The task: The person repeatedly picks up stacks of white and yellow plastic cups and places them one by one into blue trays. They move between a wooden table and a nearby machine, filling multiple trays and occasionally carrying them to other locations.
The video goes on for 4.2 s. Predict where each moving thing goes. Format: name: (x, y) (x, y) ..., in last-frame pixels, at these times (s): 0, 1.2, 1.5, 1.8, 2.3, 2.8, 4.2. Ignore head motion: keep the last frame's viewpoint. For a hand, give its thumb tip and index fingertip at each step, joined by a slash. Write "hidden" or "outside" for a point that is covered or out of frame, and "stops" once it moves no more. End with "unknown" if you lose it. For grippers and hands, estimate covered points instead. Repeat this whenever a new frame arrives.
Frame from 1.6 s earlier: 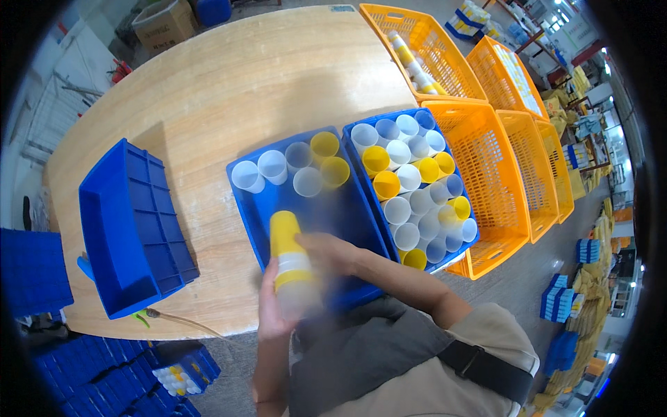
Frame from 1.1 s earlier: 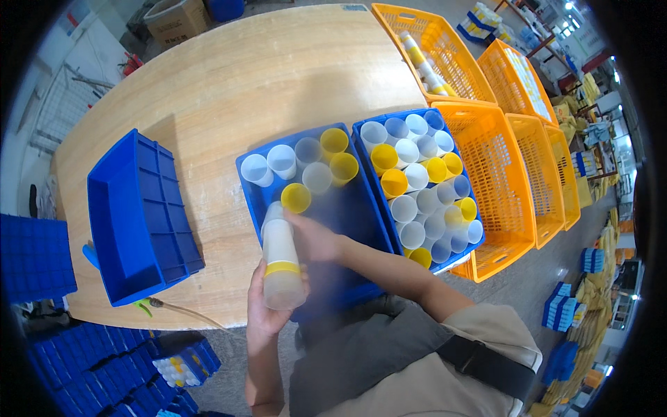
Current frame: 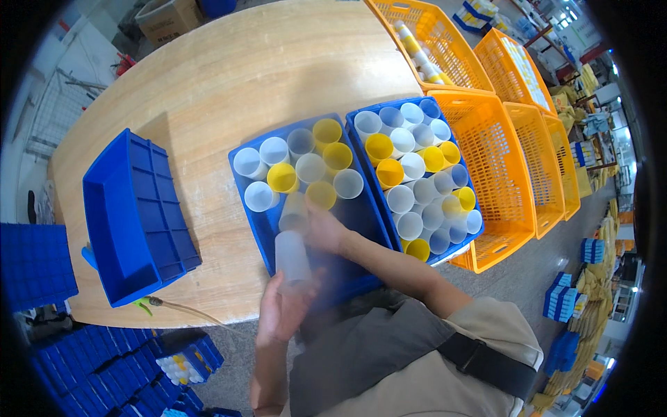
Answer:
long stack of white and yellow cups: hidden (426, 176) (412, 179) (406, 171) (461, 159) (263, 342) (335, 352)
left hand: (275, 266)/(302, 260) (381, 251)/(350, 244) (360, 265)/(326, 262) (371, 264)/(339, 257) (393, 243)/(360, 224) (248, 308)/(292, 290) (345, 299)/(357, 292)
right hand: (299, 202)/(288, 206) (452, 202)/(455, 202) (425, 222)/(428, 217) (415, 203)/(421, 201) (485, 218)/(496, 198) (377, 361)/(354, 343) (342, 249)/(327, 257)

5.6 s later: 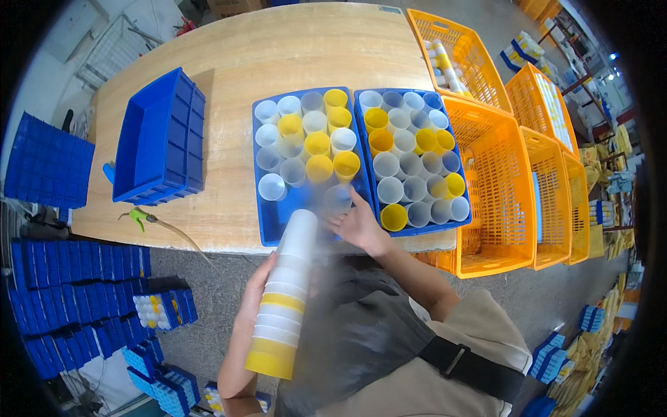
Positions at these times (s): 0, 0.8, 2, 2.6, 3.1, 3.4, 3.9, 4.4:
long stack of white and yellow cups: (283, 292) (272, 292) (274, 305) (261, 323) (294, 349) (271, 315) (205, 311) (292, 254)
white plastic cup: hidden hidden hidden (307, 205) (286, 231) (285, 235) hidden hidden
white plastic cup: hidden hidden hidden hidden hidden (287, 296) (258, 239) (257, 238)
left hand: (268, 251)/(304, 253) (257, 277)/(282, 278) (263, 301)/(287, 291) (252, 324)/(273, 311) (264, 383)/(280, 336) (258, 325)/(254, 309) (198, 322)/(190, 310) (242, 271)/(245, 252)
right hand: (351, 190)/(330, 202) (270, 223)/(261, 236) (317, 237)/(310, 213) (298, 225)/(294, 200) (283, 218)/(287, 205) (293, 260)/(284, 222) (261, 250)/(264, 208) (311, 266)/(295, 232)

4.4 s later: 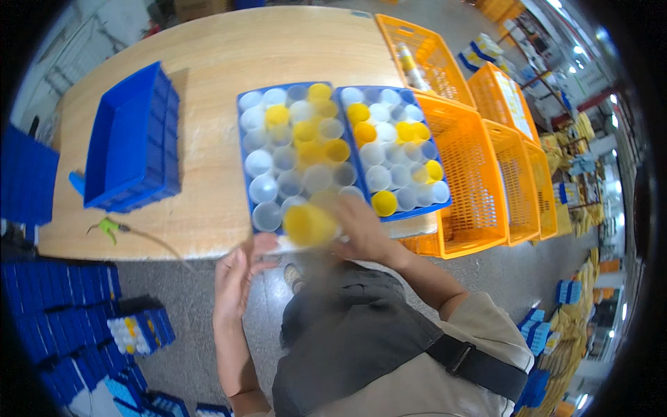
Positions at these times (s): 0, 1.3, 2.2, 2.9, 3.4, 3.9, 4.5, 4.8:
blue tray of empty cups: (300, 158) (326, 156) (329, 156) hidden hidden hidden hidden hidden
left hand: (255, 252)/(254, 235) (297, 191)/(288, 192) (325, 277)/(320, 279) (368, 404)/(367, 404) (412, 412)/(414, 405) outside outside outside
right hand: (327, 240)/(317, 200) (374, 131)/(379, 123) (336, 137)/(326, 126) outside outside outside outside outside

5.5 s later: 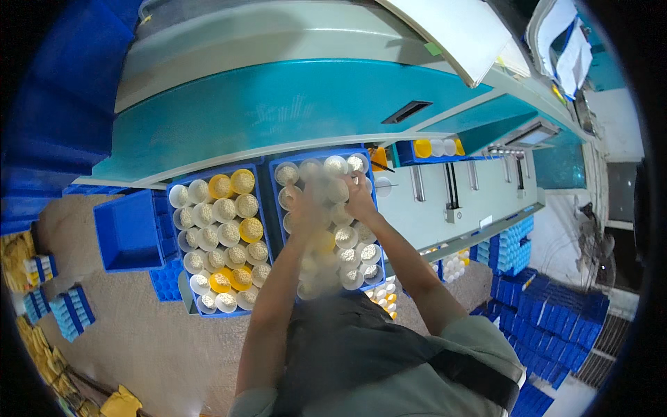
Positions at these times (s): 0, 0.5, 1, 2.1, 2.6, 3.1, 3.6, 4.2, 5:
bunch of filled white cups: (324, 190) (329, 184) (211, 205) stops
bunch of filled white cups with one yellow: (336, 261) (336, 261) (336, 261) (333, 249) (332, 248) (278, 281) (220, 281) (230, 278) (223, 284)
left hand: (313, 211)/(316, 176) (310, 201)/(313, 178) (197, 225)/(194, 195) (311, 267)/(309, 229) (324, 254)/(318, 241) (269, 298)/(262, 275) (208, 292)/(194, 264) (215, 294)/(204, 262) (230, 304)/(244, 291)
right hand: (343, 205)/(339, 175) (353, 204)/(346, 173) (238, 223)/(227, 187) (349, 267)/(345, 238) (347, 258)/(344, 236) (311, 297)/(300, 268) (255, 293)/(243, 265) (247, 273)/(240, 264) (247, 259)/(240, 258)

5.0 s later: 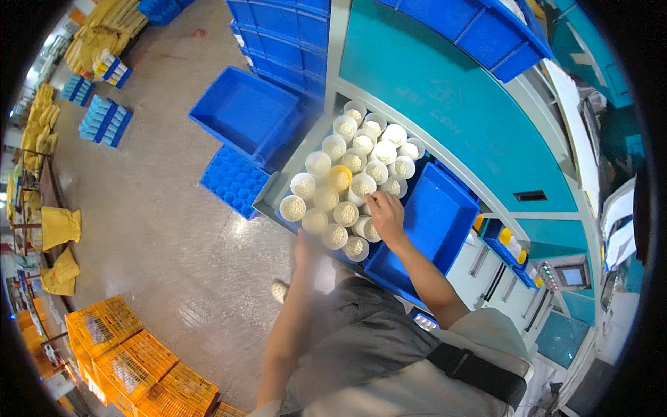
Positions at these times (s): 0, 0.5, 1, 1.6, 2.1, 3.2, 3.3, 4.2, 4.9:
blue tray of filled cups: (349, 188) (335, 201) (283, 276) (276, 291) (283, 266) stops
blue plastic tray: (427, 231) (427, 231) (427, 231) (427, 231) (427, 231) hidden hidden outside outside
bunch of filled white cups: (373, 148) (362, 158) (307, 245) (286, 268) (293, 249) hidden hidden hidden hidden
bunch of filled white cups with one yellow: (332, 205) (320, 214) (271, 298) (265, 307) (273, 280) hidden hidden hidden hidden
left hand: (298, 229)/(313, 231) (281, 239)/(306, 243) (229, 317)/(245, 311) (243, 322)/(254, 316) (257, 295)/(268, 294) (291, 354)/(293, 354) (281, 369)/(283, 367) outside outside
right hand: (373, 204)/(369, 198) (390, 203)/(394, 195) (319, 212)/(319, 215) (292, 240)/(296, 244) (299, 225)/(305, 227) (296, 293)/(289, 277) (283, 303)/(275, 288) outside outside

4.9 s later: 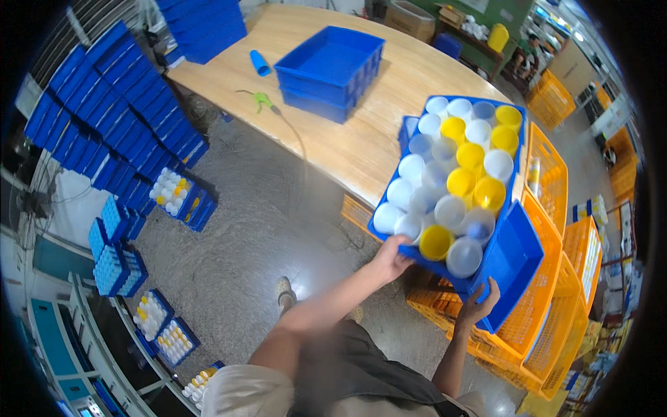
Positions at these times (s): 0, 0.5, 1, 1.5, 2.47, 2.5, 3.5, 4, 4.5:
blue tray of empty cups: (453, 186) (225, 173) (202, 281) (220, 299) (222, 311) (221, 310) (233, 303) (238, 313) (240, 321)
blue plastic tray: (508, 266) (464, 253) hidden hidden hidden hidden hidden hidden hidden
green air blow gun: (262, 100) (260, 102) (258, 103) (191, 268) (173, 251) (172, 248) (186, 293) (223, 280) (194, 252)
left hand: (409, 238)/(412, 237) (200, 241)/(204, 236) (215, 312)/(215, 329) (233, 325)/(233, 346) (247, 348)/(253, 350) (248, 348)/(254, 350) (249, 331)/(252, 353) (261, 341)/(271, 350) (280, 351)/(285, 350)
right hand: (483, 284)/(490, 279) (326, 169)/(331, 159) (271, 112)/(275, 109) (222, 260)/(221, 255) (192, 240)/(192, 233) (191, 238)/(190, 231) (210, 280)/(204, 274) (244, 266)/(240, 261) (208, 242)/(205, 237)

